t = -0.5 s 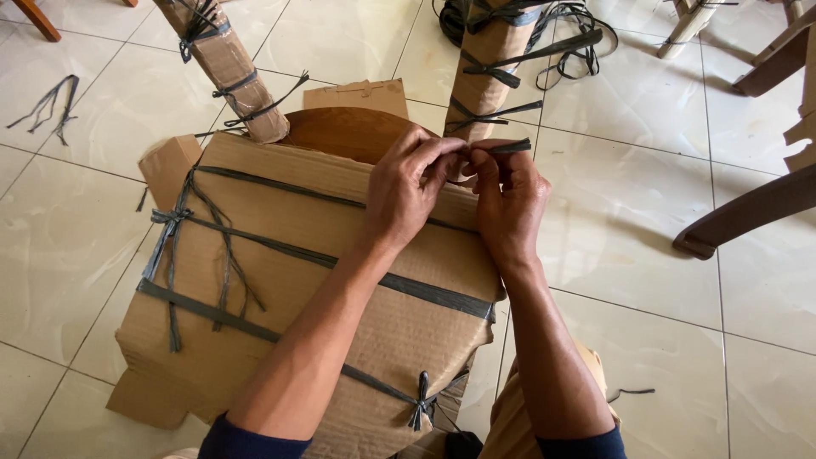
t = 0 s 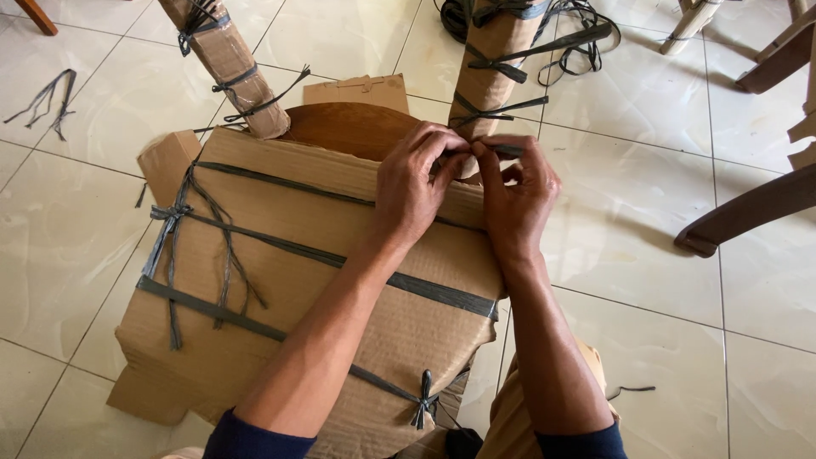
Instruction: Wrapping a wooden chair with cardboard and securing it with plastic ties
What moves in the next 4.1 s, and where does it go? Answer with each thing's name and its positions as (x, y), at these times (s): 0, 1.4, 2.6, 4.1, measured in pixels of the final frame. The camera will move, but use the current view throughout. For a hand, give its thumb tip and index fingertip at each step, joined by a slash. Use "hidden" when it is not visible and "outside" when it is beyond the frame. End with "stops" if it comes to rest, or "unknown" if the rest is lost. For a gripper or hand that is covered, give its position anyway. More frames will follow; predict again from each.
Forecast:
left hand: (470, 156)/(470, 149) (457, 165)/(457, 156) (442, 154)/(439, 146) (451, 162)/(444, 159)
right hand: (478, 140)/(486, 138) (466, 160)/(464, 155) (495, 148)/(491, 154) (503, 136)/(499, 148)

